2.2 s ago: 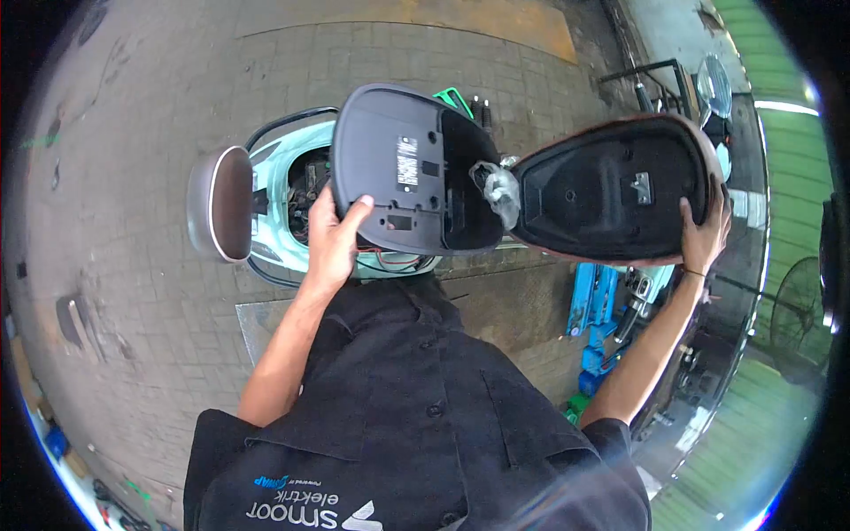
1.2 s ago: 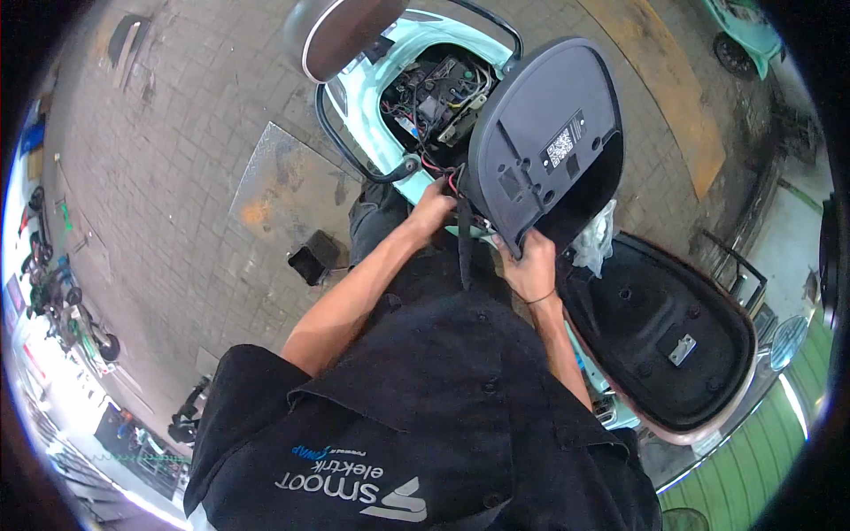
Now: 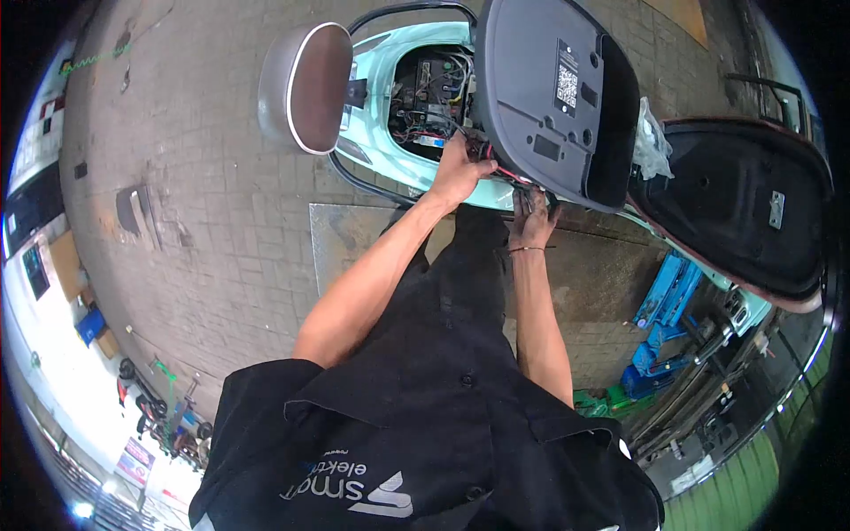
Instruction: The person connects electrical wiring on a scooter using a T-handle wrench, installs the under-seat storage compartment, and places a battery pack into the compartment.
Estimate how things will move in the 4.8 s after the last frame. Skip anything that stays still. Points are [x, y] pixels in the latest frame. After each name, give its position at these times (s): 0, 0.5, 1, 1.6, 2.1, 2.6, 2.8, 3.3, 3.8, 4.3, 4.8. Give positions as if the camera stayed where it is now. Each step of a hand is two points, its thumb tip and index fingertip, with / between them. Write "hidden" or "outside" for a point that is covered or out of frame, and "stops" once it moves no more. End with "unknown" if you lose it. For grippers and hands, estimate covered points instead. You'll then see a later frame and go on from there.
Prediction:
dark grey under-seat storage compartment: [558, 100] [558, 100] [555, 109] [601, 116] [619, 125] [633, 126] [614, 128] [641, 127] [619, 120] [609, 125] [599, 104]
brown scooter seat with black underside: [737, 210] [737, 210] [737, 210] [737, 210] [764, 230] [783, 260] [788, 243] [780, 231] [768, 230] [747, 214] [731, 214]
red and black wiring with connector: [489, 159] [481, 147] [451, 152] hidden hidden hidden hidden hidden hidden hidden hidden
left hand: [495, 170]/[490, 140] [481, 147]/[476, 127] [462, 147]/[453, 127] [523, 73]/[487, 23] [406, 74]/[386, 60] [370, 78]/[358, 77] [391, 70]/[376, 69] [382, 72]/[367, 74] [389, 63]/[367, 67] [400, 97]/[378, 80] [469, 120]/[429, 58]
right hand: [538, 189]/[559, 197] [513, 183]/[524, 184] [523, 178]/[555, 181] [722, 280]/[735, 303] unknown

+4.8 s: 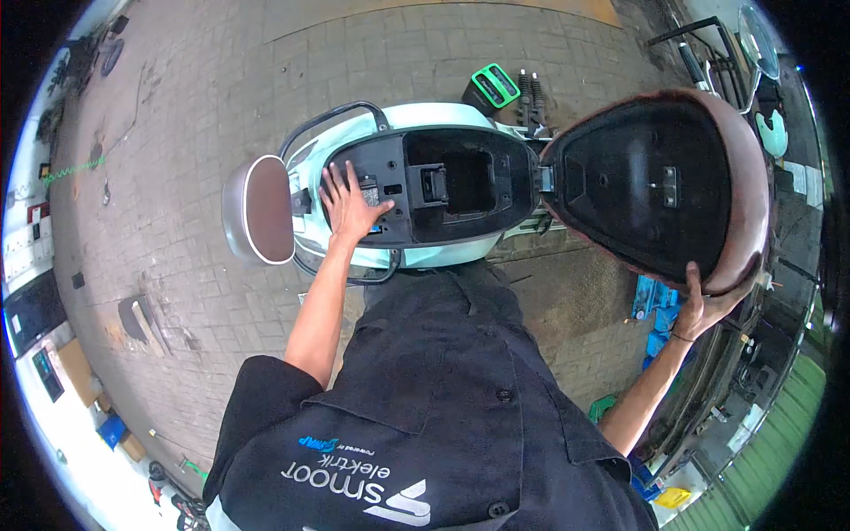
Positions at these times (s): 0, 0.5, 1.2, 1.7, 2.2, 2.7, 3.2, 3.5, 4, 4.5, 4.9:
dark grey under-seat storage compartment: [429, 186] [422, 170] [429, 173] [430, 191] stops
brown scooter seat with black underside: [656, 190] [660, 198] [659, 205] stops
black battery pack with green handle: [490, 90] [490, 90] [490, 90] [490, 90] [490, 90] [490, 90] [493, 83] [490, 95] [489, 83] [523, 61] [597, 219]
left hand: [389, 204]/[344, 163] [391, 203]/[346, 167] [386, 198]/[347, 165] [418, 163]/[403, 131] [414, 161]/[402, 130] [470, 118]/[456, 97] [475, 126]/[461, 99] [474, 128]/[460, 101] [474, 126]/[458, 98] [462, 102]/[449, 98] [511, 211]/[543, 228]
right hand: [696, 258]/[762, 256] [716, 240]/[760, 250] [713, 244]/[751, 266] [574, 151]/[583, 130] [522, 150]/[524, 138] [522, 152]/[524, 138] [491, 84]/[504, 77] [481, 94]/[492, 96] [490, 81]/[491, 83] [554, 64]/[558, 67] [653, 224]/[655, 222]

